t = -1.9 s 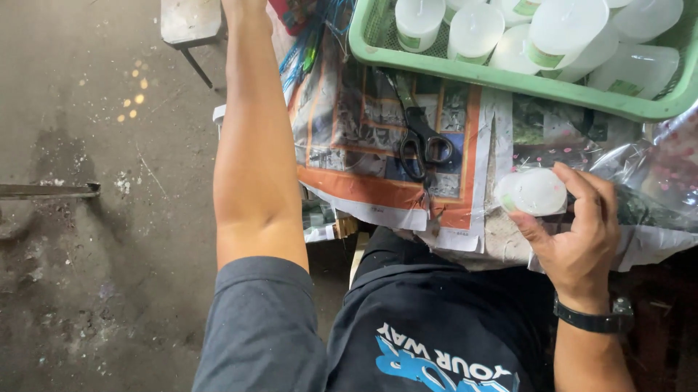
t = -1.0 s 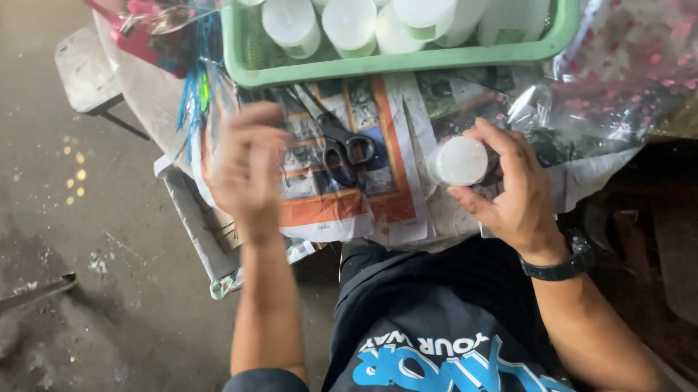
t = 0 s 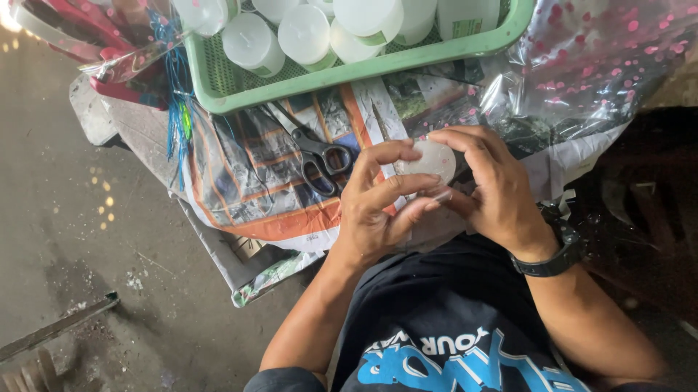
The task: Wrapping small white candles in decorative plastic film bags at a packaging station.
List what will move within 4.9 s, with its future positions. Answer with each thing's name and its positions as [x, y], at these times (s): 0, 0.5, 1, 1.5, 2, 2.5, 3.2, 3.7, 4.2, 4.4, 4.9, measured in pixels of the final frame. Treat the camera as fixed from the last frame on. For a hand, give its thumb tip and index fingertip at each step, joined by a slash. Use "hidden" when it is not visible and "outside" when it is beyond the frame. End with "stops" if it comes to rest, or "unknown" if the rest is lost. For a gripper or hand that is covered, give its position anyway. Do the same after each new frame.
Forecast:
white candle with green label: [426, 166] [431, 165] [431, 164] [432, 163] [430, 162] [441, 169] [445, 161] [441, 162] [433, 162] [436, 157] [445, 150]
clear pink-dotted plastic film: [438, 142] [444, 142] [437, 146] [441, 143] [437, 144] [448, 144] [452, 137] [450, 138] [440, 140] [445, 136] [453, 126]
left hand: [431, 202]/[434, 180] [432, 174]/[431, 172] [445, 185]/[442, 180] [429, 139]/[428, 141] [425, 132]/[412, 126] [460, 189]/[441, 140] [496, 234]/[448, 142] [489, 222]/[440, 131] [482, 262]/[447, 185] [480, 243]/[443, 159] [487, 204]/[439, 127]
right hand: [429, 191]/[434, 136] [445, 192]/[425, 131] [419, 188]/[423, 133] [415, 185]/[425, 128] [423, 192]/[446, 133] [419, 194]/[427, 142] [430, 177]/[440, 129] [429, 187]/[439, 131] [431, 185]/[433, 130] [426, 183]/[436, 124] [438, 167]/[442, 119]

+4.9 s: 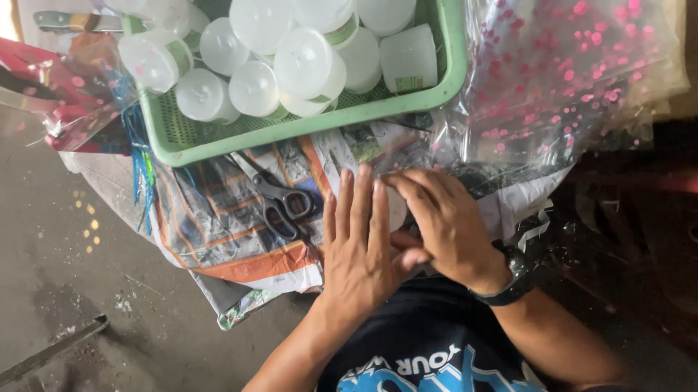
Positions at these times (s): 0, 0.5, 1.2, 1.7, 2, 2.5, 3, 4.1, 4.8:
white candle with green label: [389, 207] [390, 195] [395, 177] [391, 185] [395, 181] [393, 193] [418, 232] [466, 237] [437, 248]
clear pink-dotted plastic film: [395, 185] [399, 161] [403, 150] [400, 155] [404, 151] [401, 162] [405, 238] [393, 231] [355, 276]
left hand: [429, 263]/[382, 186] [433, 258]/[395, 196] [396, 215]/[392, 190] [387, 226]/[385, 205] [395, 219]/[391, 194] [435, 258]/[395, 197] [414, 300]/[377, 250] [215, 364]/[172, 300] [232, 313]/[234, 317]
right hand: [384, 224]/[385, 177] [391, 206]/[390, 159] [405, 176]/[395, 146] [411, 167]/[394, 147] [406, 176]/[396, 147] [385, 216]/[393, 157] [422, 275]/[433, 201] [489, 275]/[480, 212] [471, 270]/[459, 215]

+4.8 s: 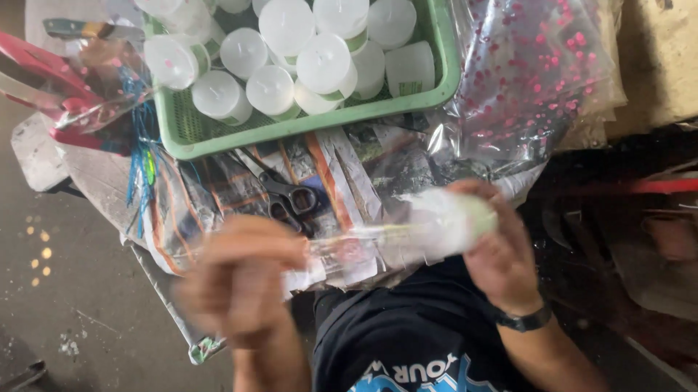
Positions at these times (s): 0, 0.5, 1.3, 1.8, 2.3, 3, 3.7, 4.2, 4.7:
white candle with green label: [450, 222] [473, 225] [467, 221] [447, 248] [254, 33] [231, 0] stops
clear pink-dotted plastic film: [387, 234] [420, 218] [419, 224] [422, 307] [223, 8] outside stops
white candle with green label: [243, 52] [243, 52] [243, 52] [243, 52] [243, 52] [249, 54] [231, 38] [379, 209] [426, 185]
left hand: [281, 257]/[284, 259] [201, 254]/[216, 251] [392, 282]/[366, 196] [415, 299]/[405, 217] [280, 59]/outside [243, 69]/[248, 33] [251, 66]/outside [376, 233]/[382, 173] [300, 258]/[285, 266]
right hand: [486, 233]/[469, 192] [493, 247]/[491, 189] [525, 227]/[470, 184] [485, 225]/[433, 210] [424, 203]/[398, 168] [433, 196]/[398, 178] [432, 204]/[406, 181] [396, 243]/[402, 177] [408, 219]/[427, 158]

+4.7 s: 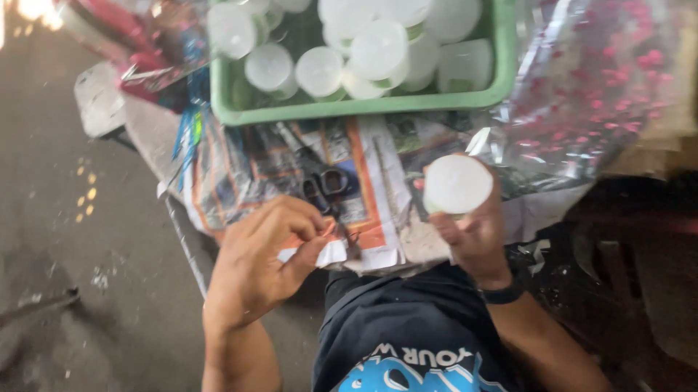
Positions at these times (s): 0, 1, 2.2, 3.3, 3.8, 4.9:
white candle with green label: [457, 186] [403, 212] [408, 200] [415, 206] stops
clear pink-dotted plastic film: hidden hidden hidden [597, 83] [613, 82] [484, 241]
left hand: [325, 237]/[309, 242] [257, 214]/[250, 226] [309, 186]/[306, 197] [556, 258]/[581, 206] [575, 267]/[587, 197] [420, 235]/[420, 183]
right hand: [434, 218]/[464, 159] [390, 236]/[418, 181] [389, 224]/[420, 165] outside outside [624, 211]/[583, 156]

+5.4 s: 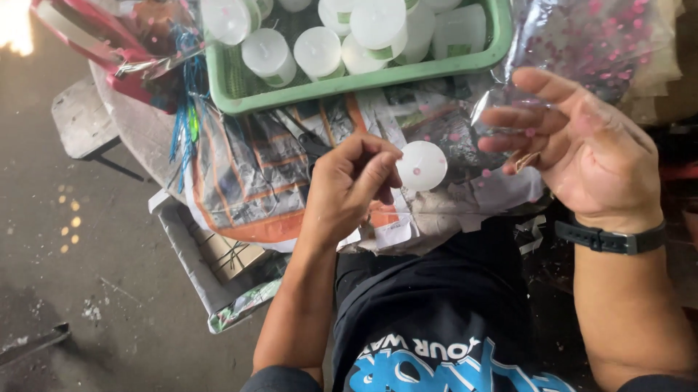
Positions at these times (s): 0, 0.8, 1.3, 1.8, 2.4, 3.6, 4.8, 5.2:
white candle with green label: [421, 166] [426, 161] [441, 187] [438, 191] [431, 202] [433, 203] [445, 216] [432, 217]
clear pink-dotted plastic film: [458, 169] [441, 289] [401, 180] [400, 168] [403, 174] [409, 164] [426, 166] [419, 173]
left hand: [388, 155]/[392, 160] [382, 300]/[409, 303] [355, 124]/[352, 137] [333, 115]/[327, 127] [357, 121]/[354, 129] [376, 102]/[373, 106] [85, 105]/[88, 108] [115, 78]/[117, 116]
right hand: [583, 102]/[521, 77] [419, 195]/[424, 131] [463, 175]/[404, 164] [515, 158]/[417, 160] [457, 215]/[423, 164] [460, 223]/[427, 164] [478, 233]/[438, 178] [464, 233]/[426, 177]

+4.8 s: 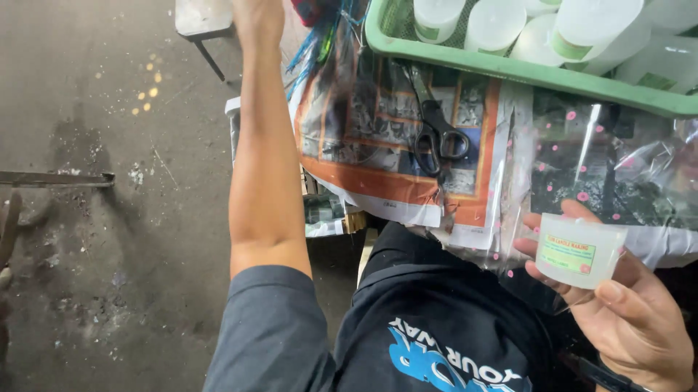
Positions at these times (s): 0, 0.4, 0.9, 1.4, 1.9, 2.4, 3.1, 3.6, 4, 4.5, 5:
white candle with green label: [578, 250] [577, 245] [598, 229] [614, 258] [625, 263] [640, 268] outside outside outside outside outside
clear pink-dotted plastic film: [567, 191] [567, 194] [604, 207] [636, 253] [633, 249] [647, 257] outside outside outside outside outside
left hand: outside outside/[274, 5] [355, 34]/[360, 52] outside/[675, 274] [686, 287]/outside [656, 318]/[688, 260] [616, 250]/[603, 146] [605, 209]/[603, 209] [633, 160]/[603, 167] [692, 162]/[670, 101] outside
right hand: [601, 283]/[566, 207] [598, 277]/[564, 201] [632, 268]/[593, 179] [623, 288]/[581, 232] [621, 293]/[580, 238] [636, 289]/[598, 219] outside outside outside/[694, 231] outside/[680, 218] outside/[686, 203]

